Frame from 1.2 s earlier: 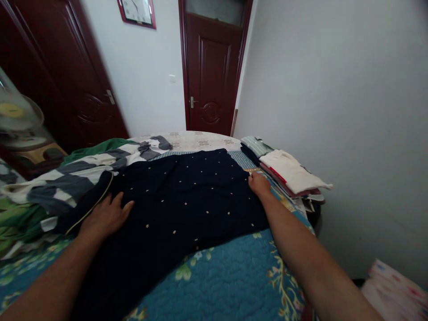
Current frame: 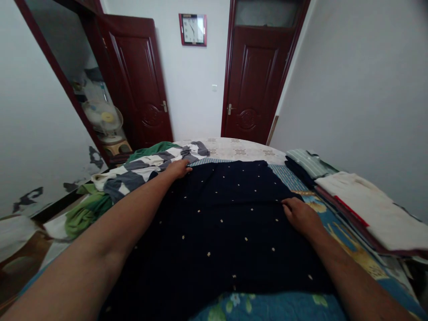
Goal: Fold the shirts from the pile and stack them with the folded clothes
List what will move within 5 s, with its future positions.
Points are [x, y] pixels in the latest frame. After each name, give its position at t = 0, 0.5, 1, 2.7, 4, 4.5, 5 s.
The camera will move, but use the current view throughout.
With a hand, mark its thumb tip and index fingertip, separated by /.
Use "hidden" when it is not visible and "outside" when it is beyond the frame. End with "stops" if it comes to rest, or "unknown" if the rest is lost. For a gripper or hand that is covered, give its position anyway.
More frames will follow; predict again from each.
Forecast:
navy dotted polo shirt: [224, 211] [223, 209] [221, 207] [220, 216] [224, 224] [229, 224] [229, 225]
left hand: [191, 169]/[190, 166] [182, 168]/[182, 168] [206, 203]/[205, 192] [122, 254]/[120, 251] [128, 281]/[142, 267] [133, 278]/[155, 247] unknown
right hand: [284, 205]/[281, 204] [284, 206]/[282, 204] [285, 205]/[283, 200] [287, 207]/[286, 200] [201, 244]/[201, 245] [201, 245]/[201, 247] [198, 251]/[196, 234]

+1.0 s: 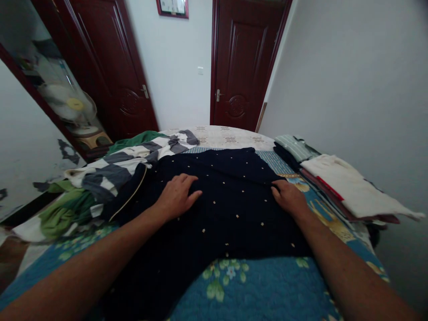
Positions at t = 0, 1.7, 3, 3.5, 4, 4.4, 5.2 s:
navy dotted polo shirt: [214, 194] [214, 203] [218, 210] [223, 209] [223, 210] [221, 215] [217, 220]
left hand: [199, 192]/[197, 181] [114, 251]/[111, 247] [123, 274]/[137, 259] [128, 271]/[149, 239] unknown
right hand: [274, 188]/[272, 184] [276, 189]/[274, 183] [196, 231]/[196, 231] [197, 232]/[197, 234] [194, 237]/[191, 222] [182, 264]/[181, 266] [192, 284]/[191, 289]

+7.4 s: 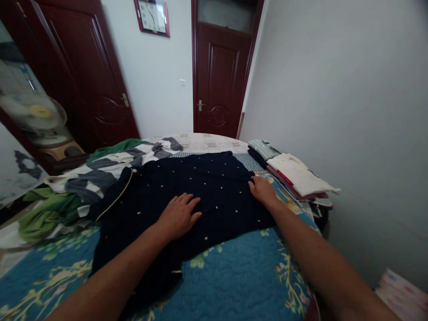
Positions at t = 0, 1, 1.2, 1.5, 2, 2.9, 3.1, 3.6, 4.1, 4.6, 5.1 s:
left hand: [198, 214]/[198, 201] [204, 218]/[204, 201] [205, 218]/[205, 201] [206, 218]/[204, 200] [205, 216]/[203, 199] [152, 226]/[144, 209] [157, 213]/[153, 200] [182, 191]/[179, 181] [177, 179]/[173, 173] [216, 184]/[213, 175] [201, 172]/[196, 163]
right hand: [249, 182]/[251, 180] [245, 162]/[245, 162] [244, 162]/[245, 162] [244, 161]/[244, 160] [209, 203]/[209, 192] [269, 210]/[273, 200] stops

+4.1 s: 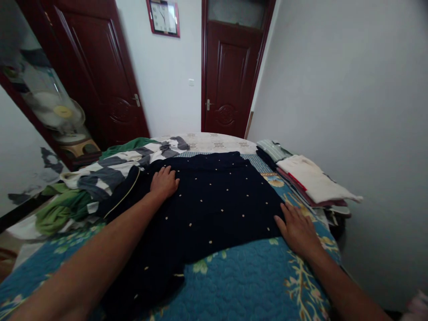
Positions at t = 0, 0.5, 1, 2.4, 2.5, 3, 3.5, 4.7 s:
navy dotted polo shirt: [204, 196] [204, 196] [204, 196] [204, 196] [204, 196] [204, 196] [204, 196] [204, 182]
left hand: [183, 178]/[179, 172] [222, 185]/[220, 175] [208, 172]/[203, 162] [166, 202]/[164, 189] [164, 212]/[164, 197] [119, 249]/[129, 233] [106, 302]/[129, 276] [144, 186]/[140, 182]
right hand: [278, 217]/[282, 205] [277, 217]/[281, 205] [277, 216]/[281, 205] [280, 219]/[284, 207] [280, 218]/[284, 206] [285, 220]/[283, 211] [293, 228]/[286, 223] unknown

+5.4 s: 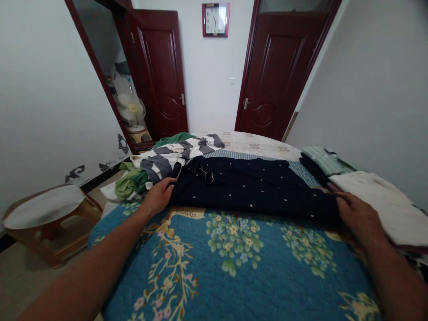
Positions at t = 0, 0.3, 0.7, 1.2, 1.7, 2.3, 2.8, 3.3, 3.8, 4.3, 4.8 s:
navy dotted polo shirt: [244, 186] [247, 195] [247, 197] [248, 196] [250, 197] [249, 196] [246, 196] [244, 195] [242, 192] [242, 190] [239, 190]
left hand: [174, 185]/[178, 181] [171, 199]/[176, 196] [147, 196]/[152, 193] [164, 212]/[166, 207] [179, 196]/[181, 192] [187, 192]/[184, 189] [186, 192]/[182, 189] [183, 189]/[182, 186] [180, 188]/[180, 183] [207, 204]/[208, 190] [206, 205]/[206, 190]
right hand: [337, 197]/[333, 195] [347, 223]/[343, 218] [343, 227]/[342, 219] [347, 226]/[345, 219] [345, 222]/[344, 226] [226, 196]/[213, 186] [225, 187]/[226, 186] [226, 187]/[224, 183] [212, 198]/[211, 195] [216, 197]/[213, 189] [271, 186]/[275, 180]

